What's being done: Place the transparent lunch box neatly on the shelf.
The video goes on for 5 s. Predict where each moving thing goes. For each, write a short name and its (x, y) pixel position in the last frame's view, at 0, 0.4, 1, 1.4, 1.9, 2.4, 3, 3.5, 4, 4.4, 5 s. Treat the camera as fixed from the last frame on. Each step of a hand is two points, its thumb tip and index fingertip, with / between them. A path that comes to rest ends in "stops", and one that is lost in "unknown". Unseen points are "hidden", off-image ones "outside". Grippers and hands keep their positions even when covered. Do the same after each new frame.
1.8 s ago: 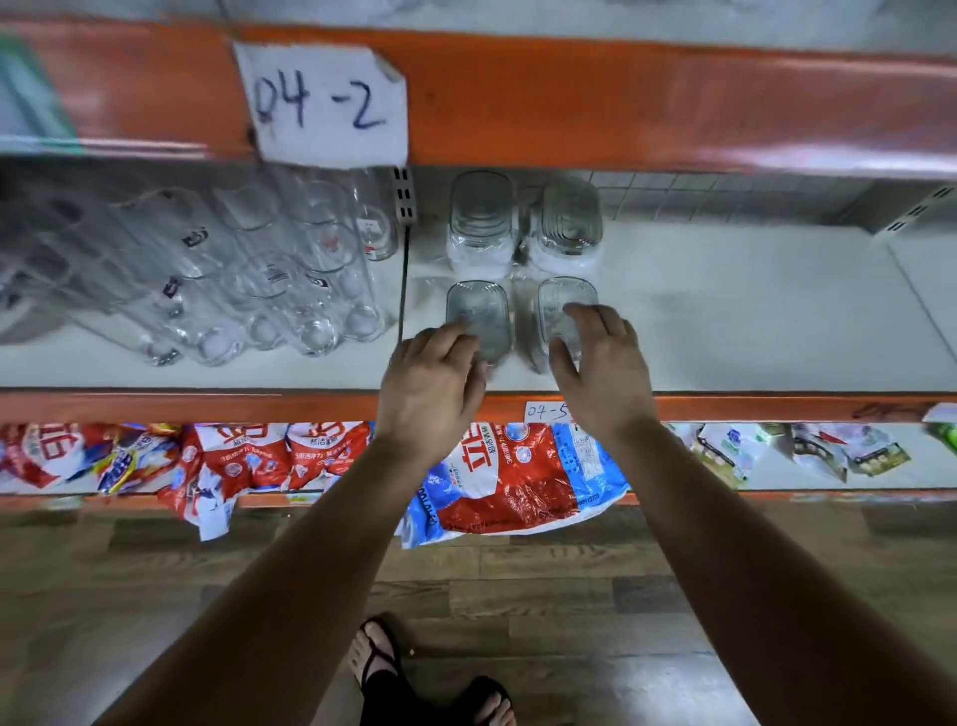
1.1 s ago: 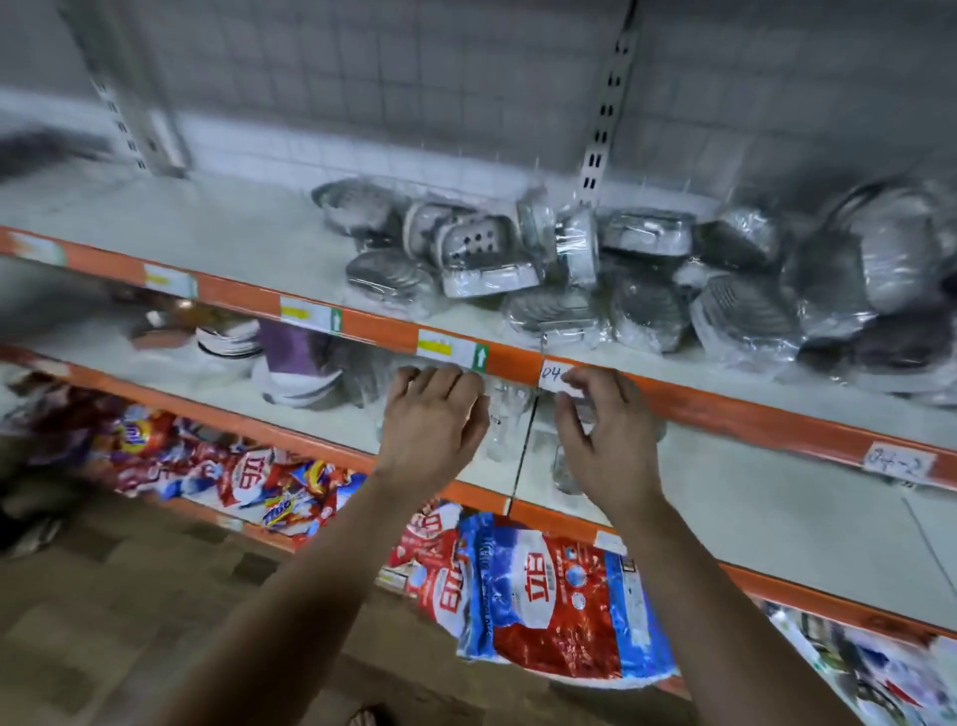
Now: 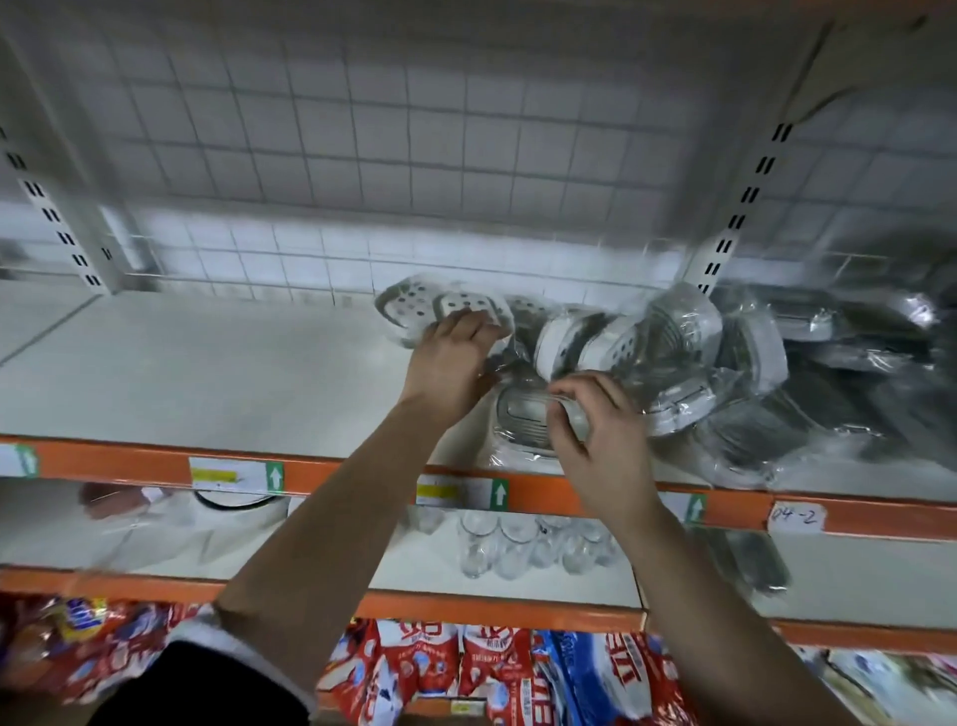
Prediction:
wrapped clear-lidded box: (476, 314) (437, 310) (320, 349) (315, 358) (303, 360) (303, 368) (457, 411) (878, 635) (805, 635) (729, 558) (723, 566)
wrapped clear-lidded box: hidden (473, 347) (473, 347) (454, 346) (437, 359) (420, 353) (581, 401) outside (937, 663) (848, 610) (788, 556)
left hand: (494, 374)/(498, 333) (452, 368)/(445, 329) (324, 383)/(301, 351) (309, 377)/(295, 341) (318, 384)/(307, 374) (320, 401)/(302, 383) (479, 453)/(442, 436) (904, 688)/(829, 642) (831, 680)/(784, 647) (752, 586)/(721, 564) (749, 616)/(724, 584)
right hand: (555, 401)/(551, 391) (546, 381)/(540, 372) (470, 363)/(466, 357) (461, 366)/(462, 348) (444, 381)/(445, 353) (419, 371)/(428, 347) (571, 438)/(583, 397) outside (934, 697)/(941, 670) (848, 633)/(853, 612) (785, 567)/(787, 551)

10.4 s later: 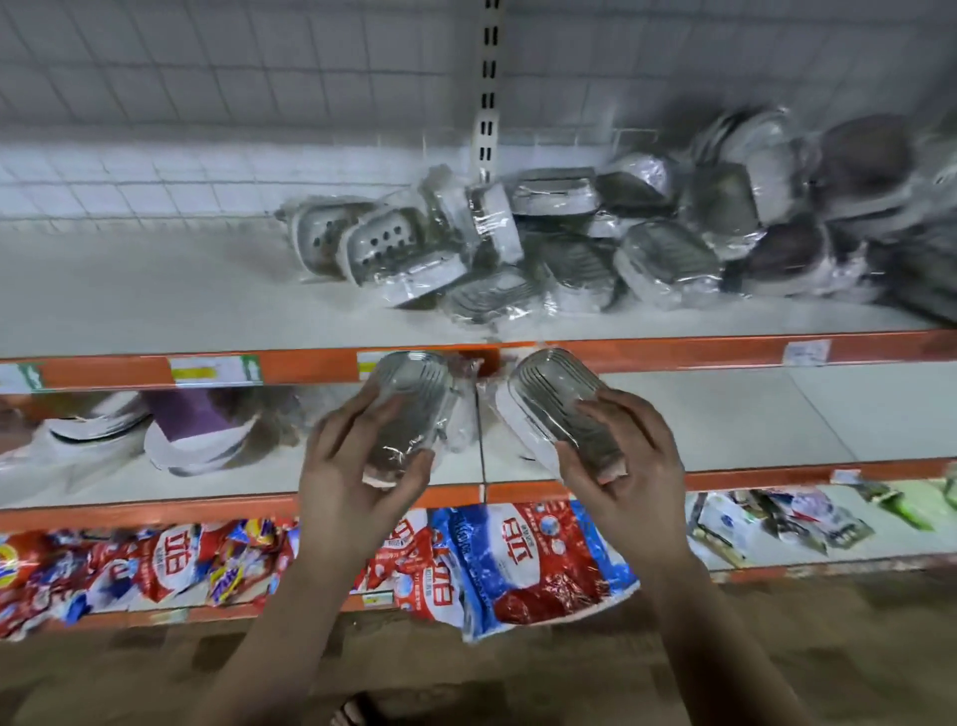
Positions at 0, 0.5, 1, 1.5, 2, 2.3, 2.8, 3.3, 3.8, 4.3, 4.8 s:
wrapped clear-lidded box: (593, 419) (593, 419) (593, 419) (593, 419) (608, 417) (597, 408) (591, 409) (624, 410) (624, 410) (607, 413) (609, 416)
wrapped clear-lidded box: (410, 410) (556, 463) (647, 467) (665, 463) (659, 420) (643, 396) (623, 377) stops
wrapped clear-lidded box: (556, 409) (676, 455) (745, 462) (727, 460) (730, 464) (729, 459) (730, 461) (697, 455) (642, 420) stops
left hand: (423, 451)/(401, 400) (594, 505)/(558, 457) (688, 493)/(648, 458) (696, 486)/(668, 463) (689, 436)/(664, 412) (671, 411)/(646, 393) (656, 394)/(625, 371) (657, 415)/(644, 406) (626, 463)/(616, 453) (566, 451)/(553, 435) (567, 453)/(552, 436)
right hand: (566, 439)/(580, 405) (709, 484)/(717, 456) (779, 477)/(780, 455) (744, 464)/(745, 450) (740, 468)/(744, 457) (742, 467)/(739, 456) (740, 472)/(739, 459) (706, 464)/(703, 458) (643, 432)/(643, 426) (614, 434)/(602, 400) (601, 436)/(614, 416)

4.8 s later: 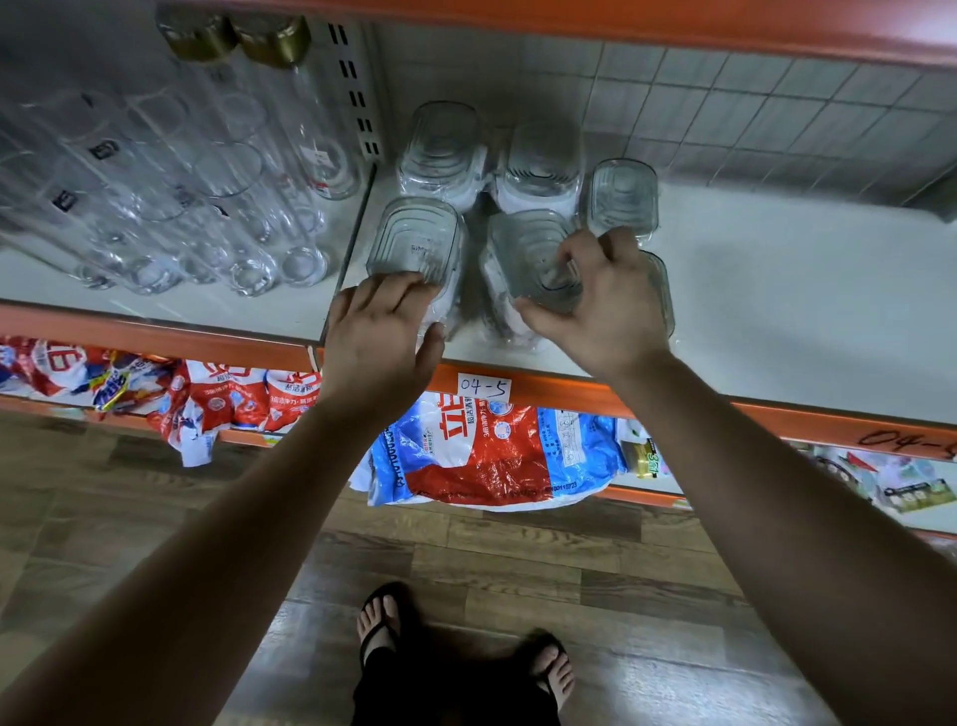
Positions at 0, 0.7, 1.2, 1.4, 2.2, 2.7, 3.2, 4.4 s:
left hand: (435, 324)/(428, 289) (385, 321)/(388, 304) unknown
right hand: (517, 304)/(562, 270) (527, 366)/(546, 323) unknown

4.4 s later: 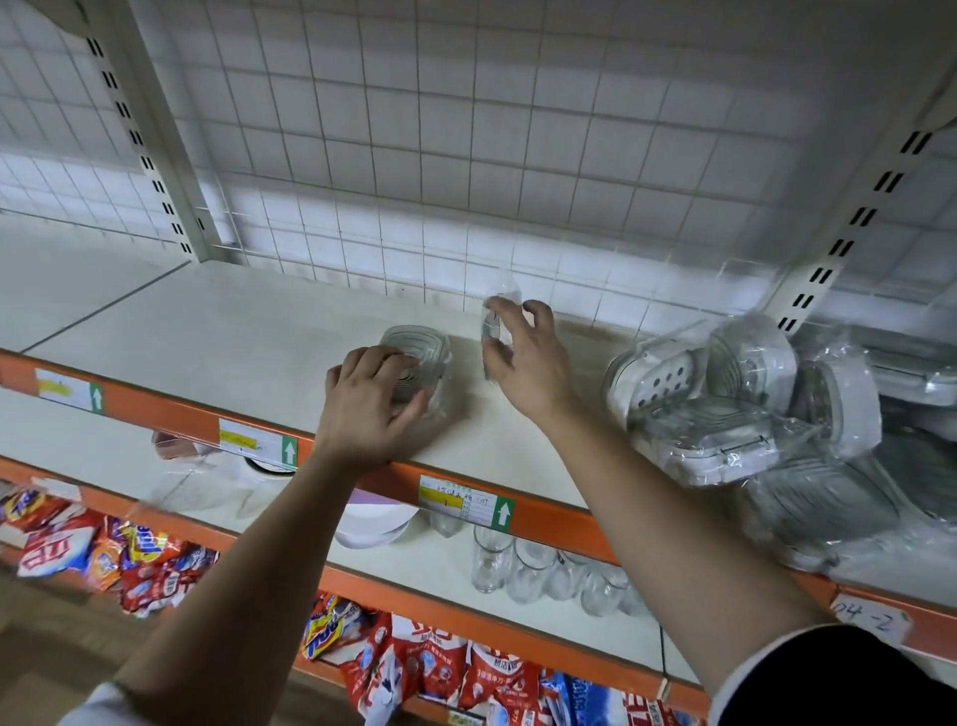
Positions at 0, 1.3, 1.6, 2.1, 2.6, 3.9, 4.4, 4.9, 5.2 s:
wrapped clear-lidded box: (411, 364) (481, 435) (745, 592) outside outside (930, 592) outside stops
wrapped clear-lidded box: (501, 326) (588, 422) (835, 531) outside outside outside outside outside (953, 682)
left hand: (424, 393)/(410, 373) (500, 474)/(471, 431) (726, 615)/(668, 536) outside outside (930, 604)/(896, 575) (934, 659)/(903, 629) outside/(924, 706) outside
right hand: (488, 340)/(489, 307) (575, 478)/(621, 427) (864, 635)/(909, 562) outside outside outside outside outside outside

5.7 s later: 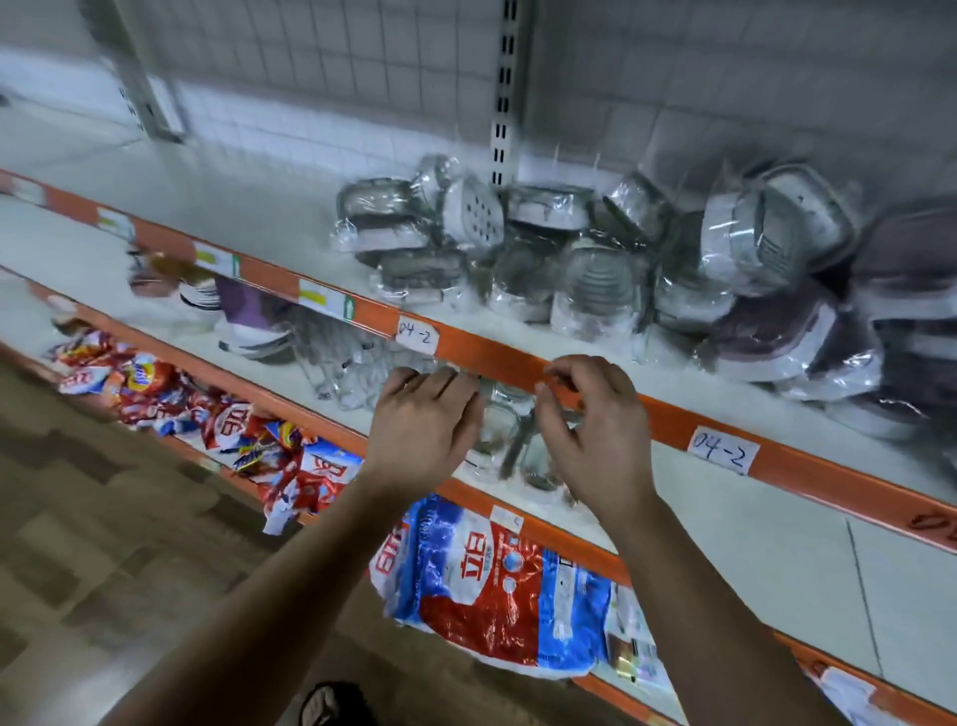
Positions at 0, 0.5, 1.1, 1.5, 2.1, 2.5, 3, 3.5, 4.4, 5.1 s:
wrapped clear-lidded box: (384, 235) (384, 235) (384, 235) (384, 236) (260, 199) (263, 199) (267, 199) (261, 195) (250, 205) (275, 320)
wrapped clear-lidded box: (378, 202) (378, 202) (378, 202) (378, 202) (378, 202) (378, 202) (378, 210) (344, 182) (322, 229) (394, 337)
left hand: (473, 391)/(465, 401) (334, 245)/(341, 251) (329, 190)/(337, 192) (353, 235)/(365, 221) (234, 196)/(240, 190) (263, 218)/(254, 201) (258, 217)/(255, 200) (247, 209)/(252, 197) (241, 212)/(239, 206) (267, 346)/(262, 331)
right hand: (545, 386)/(549, 373) (411, 252)/(415, 243) (377, 212)/(382, 204) (383, 211)/(385, 201) (359, 190)/(360, 183) (331, 197)/(332, 186) (348, 218)/(323, 194) (319, 193)/(320, 155) (290, 223)/(321, 208) (353, 354)/(392, 332)

